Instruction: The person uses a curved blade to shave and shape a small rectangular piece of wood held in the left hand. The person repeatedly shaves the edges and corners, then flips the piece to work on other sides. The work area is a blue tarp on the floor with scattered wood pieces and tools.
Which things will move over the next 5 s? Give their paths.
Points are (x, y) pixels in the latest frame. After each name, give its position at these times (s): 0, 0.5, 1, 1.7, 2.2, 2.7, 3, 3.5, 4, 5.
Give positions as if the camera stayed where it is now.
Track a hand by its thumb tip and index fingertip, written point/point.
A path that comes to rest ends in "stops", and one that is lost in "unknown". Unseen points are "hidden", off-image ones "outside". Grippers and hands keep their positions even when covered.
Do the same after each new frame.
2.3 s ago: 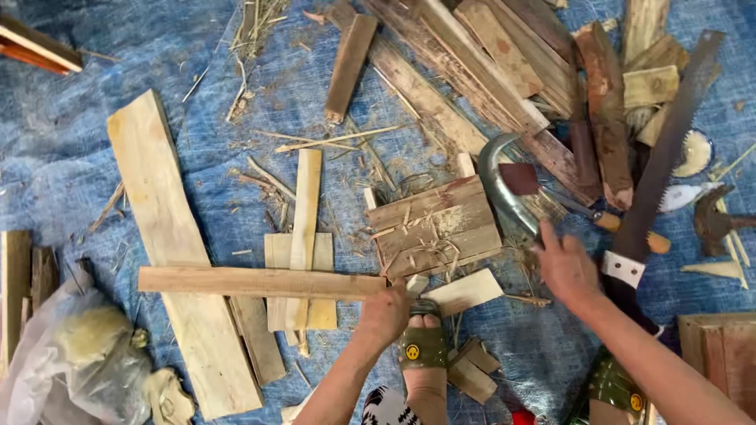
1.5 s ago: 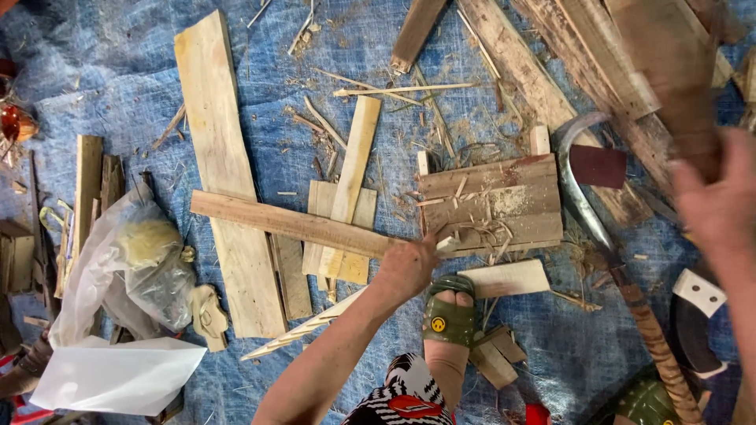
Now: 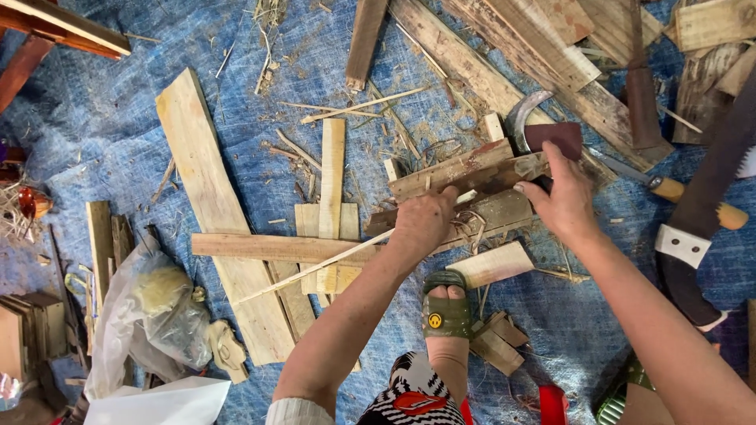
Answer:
curved billhook with wooden handle: (567, 218) (596, 240) (723, 176) (647, 351) (539, 285) (522, 280) (521, 279) (529, 279) (521, 274) (522, 270)
left hand: (444, 213)/(446, 209) (430, 196)/(438, 195) (434, 194)/(438, 191) (452, 203)/(447, 191) (452, 206)/(446, 195) (453, 206)/(450, 194) (452, 206)/(450, 194) (452, 204)/(451, 193) (452, 206)/(448, 199) (453, 202)/(447, 200)
right hand: (523, 182)/(550, 145) (578, 247)/(594, 220) (677, 166)/(672, 155) (613, 277)/(603, 279) (522, 263)/(531, 258) (506, 261)/(524, 250) (506, 261)/(521, 250) (518, 261)/(522, 263) (513, 256)/(522, 250) (512, 253)/(519, 261)

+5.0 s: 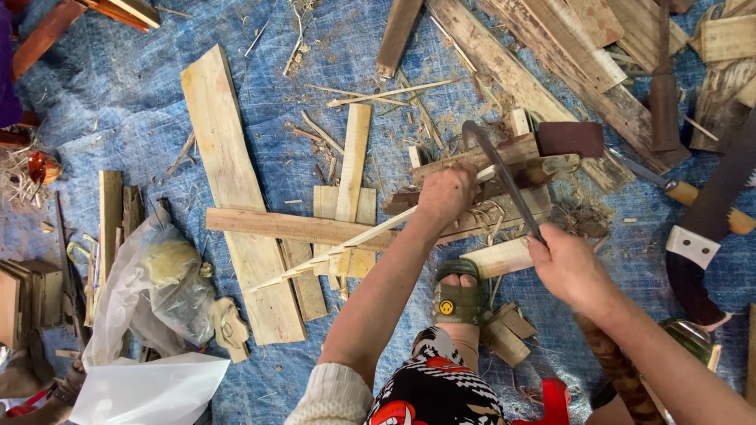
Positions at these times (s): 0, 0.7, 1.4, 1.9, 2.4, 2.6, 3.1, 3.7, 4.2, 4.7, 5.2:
right hand: (532, 240)/(537, 249) (537, 240)/(542, 238) (539, 246)/(547, 258) (527, 242)/(530, 256) (522, 241)/(538, 231) (527, 240)/(530, 255) (520, 239)/(532, 236) (532, 235)/(537, 242) (518, 239)/(527, 253) (527, 240)/(532, 244) (534, 237)/(545, 246)

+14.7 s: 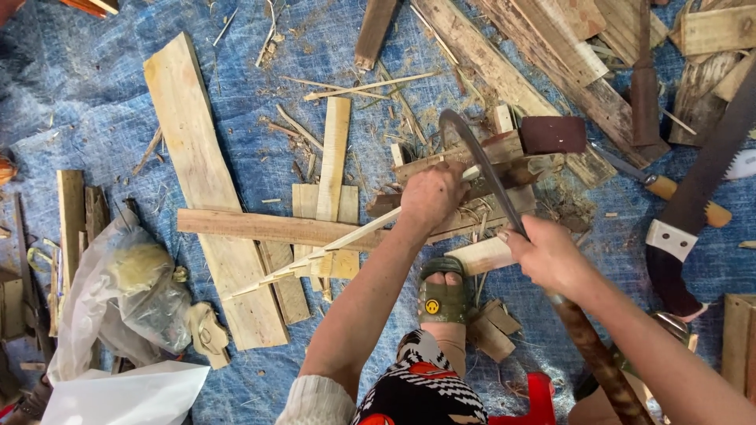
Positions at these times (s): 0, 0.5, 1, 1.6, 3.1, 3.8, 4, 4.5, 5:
curved billhook with wooden handle: (528, 242) (528, 246) (523, 234) (536, 239) (523, 238) (531, 253) (538, 238) (598, 133) (565, 137)
pale wooden slat with saw notches: (357, 235) (357, 235) (355, 234) (357, 233) (355, 237) (358, 238) (357, 246) (337, 268) (348, 268)
left hand: (459, 189)/(457, 176) (459, 188)/(456, 174) (460, 186)/(457, 174) (461, 190)/(456, 175) (462, 193)/(456, 179) (441, 200)/(433, 185) (444, 199)/(434, 171) (406, 192)/(391, 165) (396, 197)/(384, 189)
right hand: (508, 232)/(511, 246) (505, 233)/(509, 249) (510, 234)/(523, 232) (515, 229)/(517, 241) (512, 231)/(518, 228) (528, 282)/(526, 247) (547, 275)/(543, 221) (590, 157)/(601, 117) (547, 147)/(560, 145)

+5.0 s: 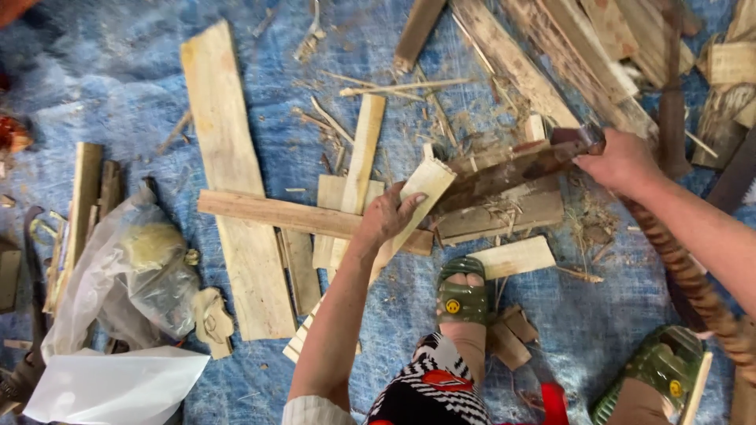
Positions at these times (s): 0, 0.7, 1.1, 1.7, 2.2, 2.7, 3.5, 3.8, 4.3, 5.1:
curved billhook with wooden handle: (597, 148) (614, 204) (573, 220) (569, 232) (573, 231) (573, 227) (583, 223) (578, 225) (584, 224) (576, 232)
pale wooden slat with saw notches: (369, 262) (415, 244) (408, 231) (421, 217) (426, 216) (423, 219) (421, 224) (422, 221) (433, 221) (433, 219)
left hand: (423, 194)/(409, 186) (499, 197)/(490, 173) (502, 194)/(487, 157) (500, 181)/(481, 146) (496, 206)/(483, 160) (495, 207)/(484, 161) (496, 206)/(481, 160) (496, 207)/(483, 161) (510, 202)/(492, 159) (485, 194)/(479, 174)
right hand: (578, 156)/(591, 156) (607, 209)/(602, 177) (583, 243)/(586, 213) (576, 254)/(575, 222) (579, 253)/(577, 221) (577, 250)/(578, 218) (589, 250)/(592, 213) (579, 251)/(581, 217) (585, 247)/(588, 213) (581, 257)/(580, 222)

